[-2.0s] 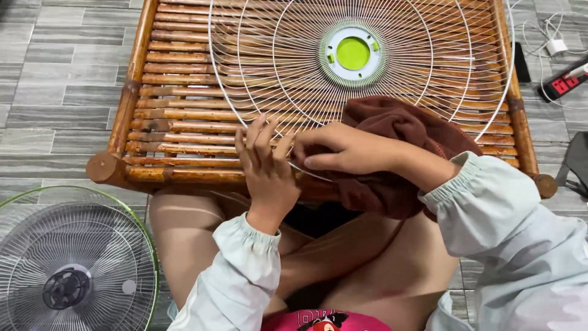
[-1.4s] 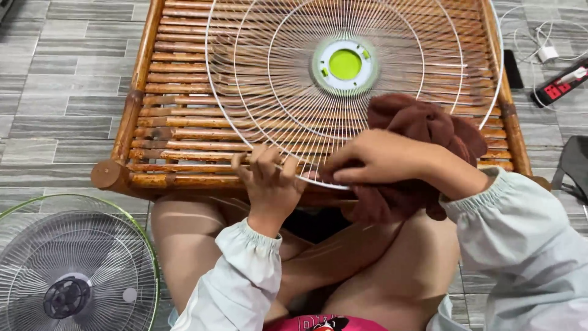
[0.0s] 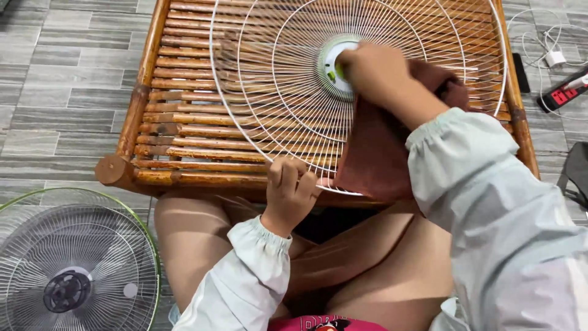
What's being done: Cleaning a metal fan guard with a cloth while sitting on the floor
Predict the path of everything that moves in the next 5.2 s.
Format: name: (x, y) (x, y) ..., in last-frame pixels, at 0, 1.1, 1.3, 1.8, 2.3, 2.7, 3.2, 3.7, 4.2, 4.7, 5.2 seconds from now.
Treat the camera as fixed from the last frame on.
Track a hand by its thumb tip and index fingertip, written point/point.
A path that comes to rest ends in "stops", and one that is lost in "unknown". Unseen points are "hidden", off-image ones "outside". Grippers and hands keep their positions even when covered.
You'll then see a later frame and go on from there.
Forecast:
white wire fan guard with green hub: (347, 66) (354, 61) (357, 65) (347, 79) (346, 77) (347, 73) (342, 72) (338, 82) (340, 82) (340, 81) (342, 71)
brown cloth: (390, 138) (406, 132) (424, 137) (424, 137) (392, 163) (431, 115) (397, 110) (332, 186) (326, 192) (376, 188) (363, 199)
left hand: (328, 172)/(311, 181) (314, 171)/(311, 171) (311, 165)/(298, 170) (250, 119)/(256, 78) (398, 125)/(377, 61) (278, 90)/(297, 53) (261, 100)/(308, 61) (360, 188)/(355, 171) (348, 179)/(360, 157) (406, 197)/(414, 187) (371, 182)/(399, 165)
right hand: (345, 67)/(348, 64) (355, 82)/(348, 53) (396, 66)/(395, 29) (484, 77)/(493, 37) (482, 81)/(491, 35) (476, 82)/(490, 31) (477, 77)/(485, 32) (475, 82)/(482, 37) (479, 83)/(488, 36) (480, 87)/(504, 49) (483, 81)/(505, 42)

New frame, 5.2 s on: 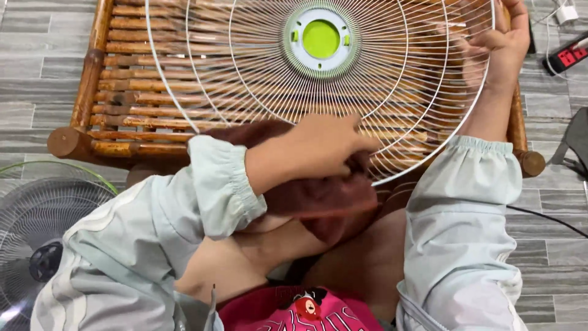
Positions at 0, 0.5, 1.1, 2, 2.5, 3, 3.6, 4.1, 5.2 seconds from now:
white wire fan guard with green hub: (321, 40) (320, 30) (322, 29) (319, 25) (316, 28) (322, 19) (315, 33) (316, 27) (303, 34)
brown cloth: (312, 188) (304, 183) (308, 167) (311, 157) (343, 167) (348, 162) (366, 167) (377, 160) (360, 168)
left hand: (342, 164)/(371, 145) (363, 170)/(381, 159) (333, 128)/(352, 97) (349, 106)/(362, 97) (404, 144)/(416, 129) (390, 127)/(392, 121) (433, 122)/(438, 107) (420, 122)/(445, 97) (439, 129)/(443, 110)
right hand: (478, 42)/outside (479, 38)/(510, 14) (476, 44)/outside (465, 49)/outside (466, 49)/outside (470, 49)/outside (462, 51)/outside (463, 50)/outside (449, 54)/(448, 7)

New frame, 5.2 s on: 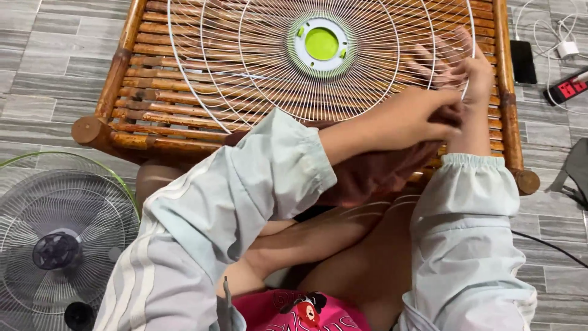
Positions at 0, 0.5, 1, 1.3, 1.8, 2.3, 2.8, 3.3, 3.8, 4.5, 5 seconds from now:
white wire fan guard with green hub: (322, 44) (326, 42) (325, 45) (329, 51) (329, 33) (324, 34) (328, 27) (331, 28) (329, 33) (334, 17) (327, 19)
brown cloth: (372, 165) (343, 155) (361, 166) (388, 168) (328, 149) (370, 173) (359, 157) (349, 153) (385, 165) (365, 152) (365, 145)
left hand: (447, 139)/(452, 121) (380, 100)/(377, 99) (415, 133)/(421, 125) (450, 136)/(459, 127) (351, 82)/(347, 81) (446, 130)/(449, 120) (401, 130)/(402, 113) (397, 103)/(393, 91) (445, 127)/(443, 115) (433, 92)/(432, 77) (404, 104)/(404, 85)
right hand: (459, 73)/(460, 29) (458, 74)/(466, 25) (456, 81)/(463, 39) (467, 83)/(471, 41) (463, 67)/(477, 31) (465, 78)/(476, 34) (461, 78)/(479, 27) (464, 73)/(481, 28) (468, 77)/(484, 28) (466, 73)/(489, 27) (458, 74)/(482, 27)

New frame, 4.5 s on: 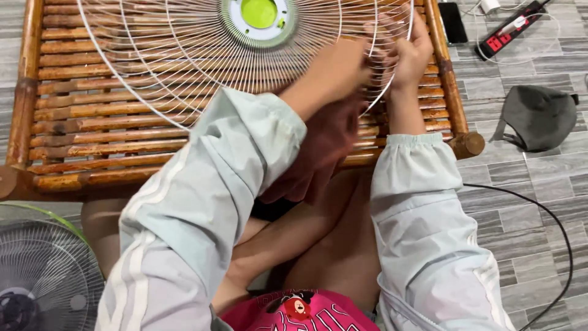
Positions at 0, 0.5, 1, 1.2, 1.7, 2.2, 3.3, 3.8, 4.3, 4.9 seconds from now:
white wire fan guard with green hub: (259, 12) (252, 14) (257, 14) (254, 13) (248, 24) (254, 28) (248, 27) (241, 23) (241, 22) (242, 15)
brown cloth: (317, 143) (316, 136) (280, 124) (294, 129) (328, 140) (283, 126) (310, 148) (273, 132) (333, 134) (286, 128)
left hand: (368, 74)/(364, 59) (344, 89)/(340, 71) (285, 45)/(283, 36) (322, 65)/(319, 51) (381, 97)/(383, 83) (302, 47)/(300, 45) (342, 89)/(349, 76) (300, 50)/(298, 44) (376, 68)/(375, 65) (291, 37)/(293, 33)
right hand: (395, 50)/(407, 3) (387, 53)/(400, 4) (390, 29)/(401, 4) (378, 38)/(391, 11) (385, 31)/outside (389, 30)/(379, 23) (396, 27)/outside (368, 54)/(387, 5) (374, 54)/(392, 1) (371, 61)/(383, 10)

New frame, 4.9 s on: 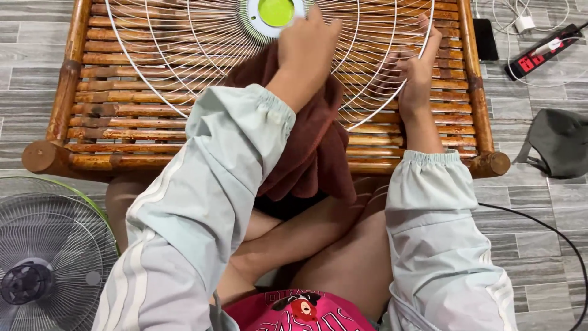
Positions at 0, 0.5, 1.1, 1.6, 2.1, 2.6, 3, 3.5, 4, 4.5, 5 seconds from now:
white wire fan guard with green hub: (277, 10) (276, 22) (283, 19) (284, 22) (281, 21) (282, 20) (278, 31) (268, 28) (266, 20) (269, 19) (275, 22)
brown cloth: (308, 127) (342, 149) (318, 131) (349, 143) (348, 140) (312, 132) (359, 147) (303, 156) (265, 128) (335, 147) (320, 131)
left hand: (323, 36)/(326, 32) (401, 103)/(401, 88) (339, 42)/(340, 38) (407, 77)/(399, 73) (383, 99)/(388, 75) (348, 57)/(346, 38) (417, 81)/(415, 84) (347, 128)/(347, 109) (274, 43)/(275, 39) (390, 85)/(390, 72) (283, 51)/(266, 25)
right hand: (402, 67)/(420, 16) (426, 41)/(419, 28) (425, 48)/(436, 21) (433, 48)/(425, 42) (423, 48)/(423, 13) (432, 39)/(421, 14) (432, 50)/(420, 24) (410, 56)/(413, 26) (406, 49)/(433, 17) (404, 55)/(428, 12) (410, 58)/(426, 16)

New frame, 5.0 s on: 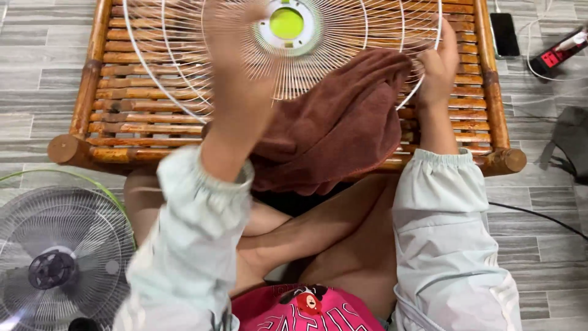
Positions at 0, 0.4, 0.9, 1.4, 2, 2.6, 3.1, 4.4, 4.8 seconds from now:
white wire fan guard with green hub: (286, 24) (273, 38) (283, 32) (269, 22) (274, 12) (283, 29) (278, 25) (280, 30) (275, 27)
brown cloth: (333, 127) (333, 127) (292, 125) (456, 91) (367, 92) (344, 123) (341, 112) (343, 115) (335, 127)
left hand: (291, 51)/(274, 26) (206, 119)/(162, 102) (191, 94)/(144, 74) (223, 102)/(163, 77) (235, 126)/(171, 76) (184, 103)/(159, 78) (184, 104)/(167, 78) (203, 112)/(168, 90) (205, 112)/(167, 88)
right hand: (422, 56)/(438, 13) (380, 47)/(395, 24) (337, 100)/(333, 63) (452, 43)/outside (267, 92)/(264, 66) (241, 124)/(220, 103) (227, 125)/(204, 107) (245, 139)/(222, 126) (271, 93)/(258, 80)

